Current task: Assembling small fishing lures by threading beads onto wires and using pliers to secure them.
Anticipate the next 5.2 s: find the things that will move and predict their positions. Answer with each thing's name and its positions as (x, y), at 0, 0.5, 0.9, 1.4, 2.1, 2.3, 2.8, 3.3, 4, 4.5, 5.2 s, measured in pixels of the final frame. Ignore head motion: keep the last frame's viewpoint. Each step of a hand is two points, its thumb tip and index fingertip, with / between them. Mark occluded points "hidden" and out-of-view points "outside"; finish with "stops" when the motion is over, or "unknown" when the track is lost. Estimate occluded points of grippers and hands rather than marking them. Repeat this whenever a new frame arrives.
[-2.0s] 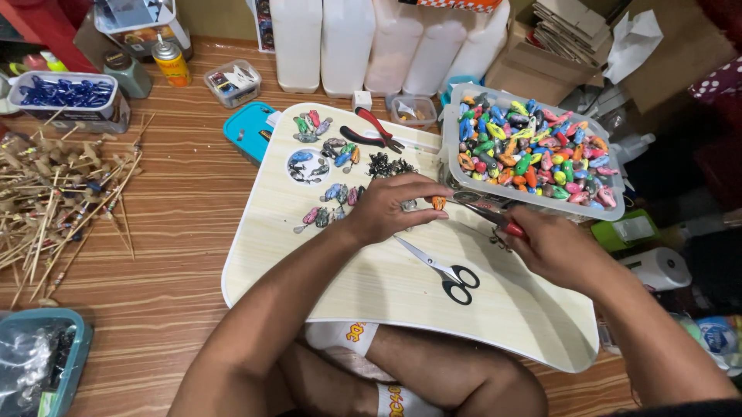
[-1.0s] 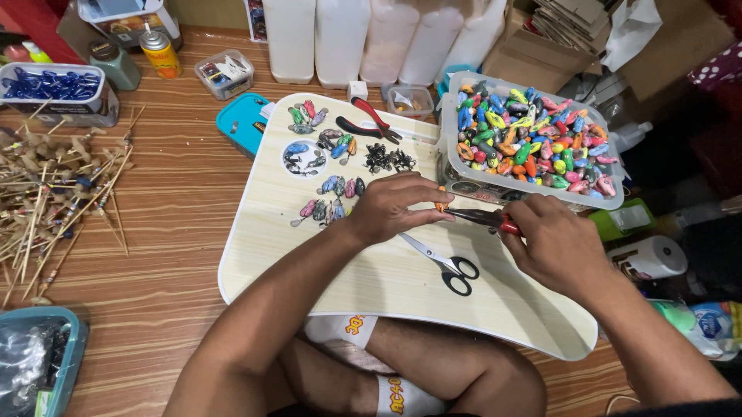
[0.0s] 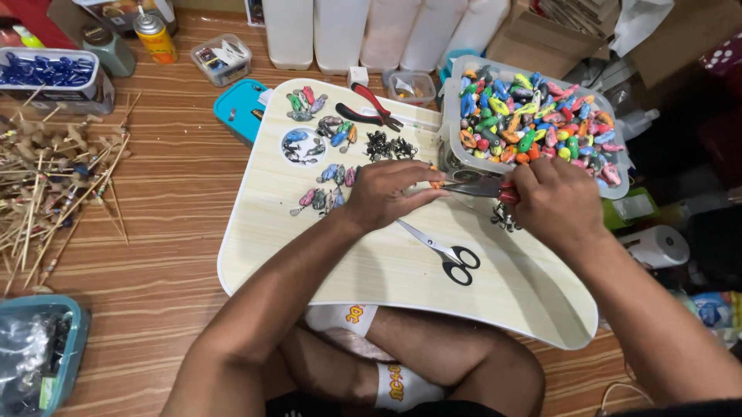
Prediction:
small orange fishing lure: (436, 182) (436, 187) (441, 197) (437, 200) (436, 199) (434, 197) (428, 166) (437, 179) (439, 180) (442, 185) (443, 185)
red-handled needle-nose pliers: (496, 189) (504, 207) (493, 214) (485, 215) (487, 211) (483, 208) (458, 208) (452, 209) hidden hidden hidden
left hand: (442, 192)/(442, 179) (441, 201)/(445, 179) (444, 209)/(447, 190) (443, 210)/(442, 195) (442, 210)/(440, 196) (440, 208)/(438, 194) (418, 175)/(432, 155) (432, 185)/(439, 166) (437, 188)/(446, 172) (437, 190)/(450, 174) (433, 183)/(450, 171)
right hand: (516, 179)/(526, 179) (515, 218)/(521, 205) (501, 230)/(499, 216) (499, 231)/(502, 217) (496, 225)/(508, 212) (494, 201)/(505, 202) (462, 228)/(475, 210) (447, 216)/(451, 198) (448, 192)/(454, 176) (446, 196)/(455, 181) (438, 201)/(453, 181)

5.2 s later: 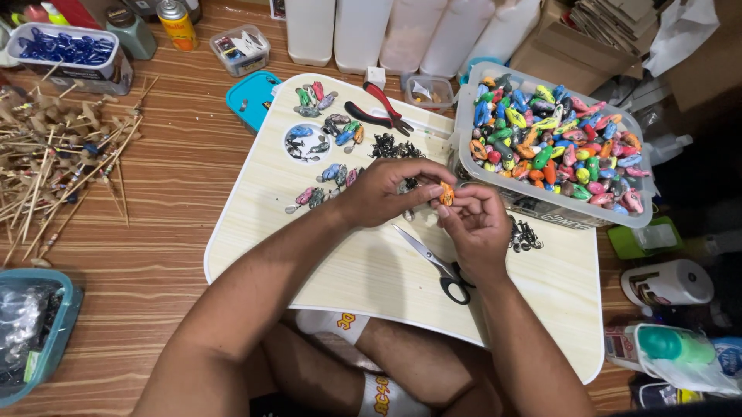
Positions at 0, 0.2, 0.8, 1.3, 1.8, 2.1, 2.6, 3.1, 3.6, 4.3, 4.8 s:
small orange fishing lure: (446, 193) (444, 197) (437, 185) (437, 182) (452, 198) (459, 197) (460, 196) (461, 196) (462, 197) (448, 197) (456, 190)
left hand: (434, 191)/(454, 180) (437, 193)/(452, 184) (437, 208)/(446, 168) (434, 202)/(447, 162) (443, 222)/(454, 175) (446, 227)/(459, 180) (446, 206)/(458, 187) (445, 202)/(453, 189) (449, 205)/(452, 190) (446, 214)/(463, 182) (440, 198)/(465, 169)
right hand: (440, 208)/(458, 190) (434, 210)/(455, 193) (434, 209)/(454, 188) (450, 207)/(457, 193) (450, 204)/(456, 187) stops

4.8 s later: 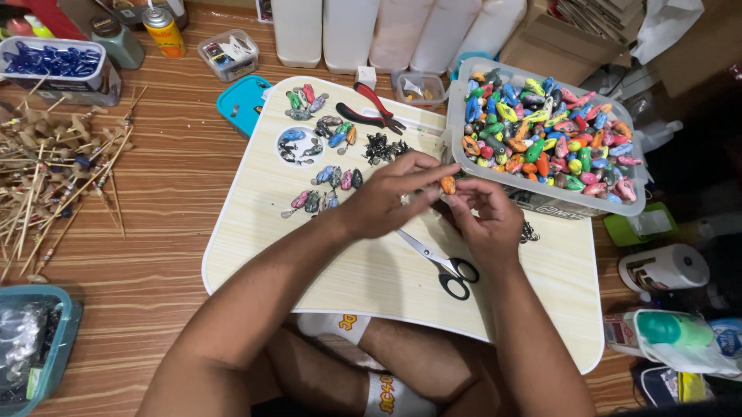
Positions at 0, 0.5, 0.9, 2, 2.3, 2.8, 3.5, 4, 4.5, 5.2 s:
small orange fishing lure: (448, 185) (446, 188) (445, 194) (445, 195) (447, 192) (446, 197) (438, 183) (435, 187) (438, 194) (446, 218)
red-handled needle-nose pliers: (448, 215) hidden hidden hidden hidden hidden (446, 211) (496, 210) (467, 219) (473, 232)
left hand: (432, 194)/(455, 164) (439, 195)/(452, 175) (437, 204)/(450, 185) (437, 205)/(451, 184) (432, 189)/(450, 173) (432, 186)/(452, 175) (437, 208)/(450, 165) (436, 205)/(449, 176) (435, 212)/(446, 193) (440, 236)/(454, 220)
right hand: (449, 198)/(461, 183) (460, 198)/(462, 186) (458, 203)/(462, 189) (456, 207)/(464, 193) (451, 210)/(464, 196) (446, 212)/(464, 203) (461, 235)/(468, 205) (476, 210)/(470, 206) (462, 228)/(451, 215) (473, 240)/(467, 238)

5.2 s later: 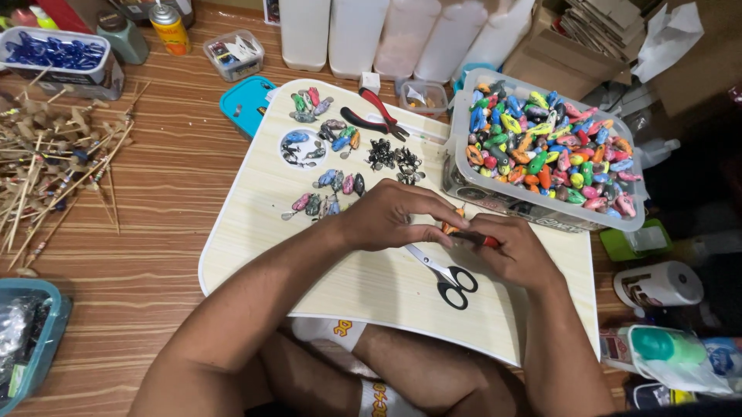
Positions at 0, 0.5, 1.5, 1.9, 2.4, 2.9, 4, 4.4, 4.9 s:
small orange fishing lure: (452, 224) (462, 266) (464, 254) (465, 236) (446, 209) (445, 209) (443, 203) (444, 196) (441, 195)
red-handled needle-nose pliers: (482, 239) (484, 261) (485, 253) (491, 244) (490, 230) (508, 234) (514, 216) (507, 217) (510, 224)
left hand: (446, 242)/(461, 226) (457, 284)/(468, 276) (453, 275)/(467, 263) (454, 261)/(469, 240) (445, 229)/(456, 205) (449, 225)/(450, 205) (443, 215)/(444, 199) (445, 213)/(446, 191) (445, 213)/(446, 190)
right hand: (474, 247)/(469, 246) (469, 273)/(494, 265) (477, 266)/(488, 259) (476, 257)/(485, 249) (493, 241)/(486, 220) (522, 244)/(520, 220) (535, 203)/(536, 194) (518, 229)/(522, 204) (520, 237)/(520, 217)

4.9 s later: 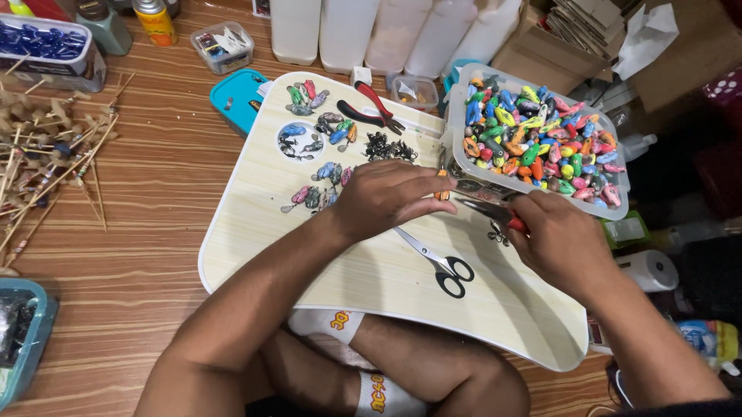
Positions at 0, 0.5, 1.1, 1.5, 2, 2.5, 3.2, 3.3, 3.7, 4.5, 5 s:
small orange fishing lure: (442, 189) (449, 205) (448, 207) (447, 208) (447, 209) (444, 204) (440, 166) (444, 169) (452, 186) (449, 192) (450, 197)
red-handled needle-nose pliers: (506, 217) (501, 225) (501, 225) (495, 229) (496, 229) (492, 222) (455, 224) (452, 224) (445, 215) stops
left hand: (445, 207)/(447, 183) (451, 218)/(454, 196) (451, 221)/(452, 200) (453, 225)/(452, 203) (453, 226)/(455, 204) (449, 220)/(450, 201) (430, 174)/(447, 157) (431, 176)/(451, 159) (446, 198)/(455, 174) (446, 198)/(456, 183) (447, 201)/(461, 185)
right hand: (515, 229)/(516, 210) (504, 235)/(503, 227) (506, 236)/(505, 228) (501, 240)/(502, 232) (501, 241)/(502, 229) (492, 230)/(505, 219) (459, 245)/(460, 224) (453, 243)/(453, 219) (448, 224)/(449, 203) (461, 203)/(463, 188) (457, 209)/(464, 195)

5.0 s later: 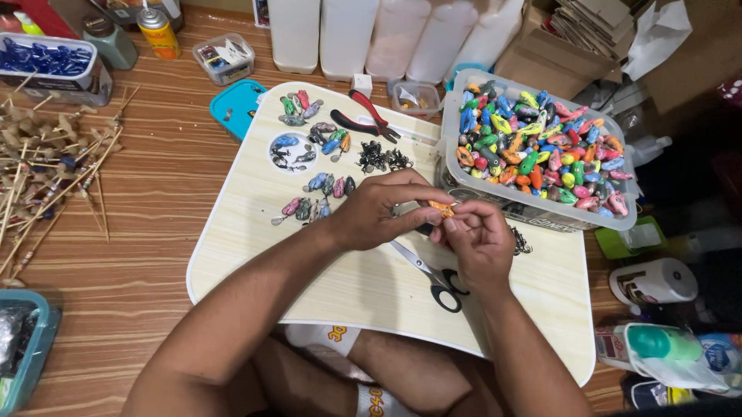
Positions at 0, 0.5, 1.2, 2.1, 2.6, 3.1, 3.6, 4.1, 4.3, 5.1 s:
small orange fishing lure: (441, 210) (444, 211) (444, 209) (438, 203) (439, 205) (431, 195) (433, 206) (442, 207) (445, 212) (433, 179)
red-handled needle-nose pliers: (427, 231) (427, 231) (427, 231) (427, 231) (441, 237) (493, 226) (467, 236) (470, 237) (472, 239) (457, 221)
left hand: (434, 216)/(448, 199) (431, 208)/(447, 192) (432, 215)/(445, 193) (432, 226)/(443, 183) (433, 227)/(444, 189) (430, 220)/(440, 174) (434, 228)/(443, 190) (435, 226)/(443, 185) (437, 228)/(447, 183) (422, 190)/(435, 165)
right hand: (450, 221)/(458, 207) (438, 226)/(457, 205) (440, 226)/(461, 205) (440, 226)/(446, 211) (459, 264)/(455, 231) (480, 242)/(484, 245) (461, 247)/(454, 232) (460, 247)/(463, 245) (455, 247)/(463, 250) (454, 237)/(471, 229)

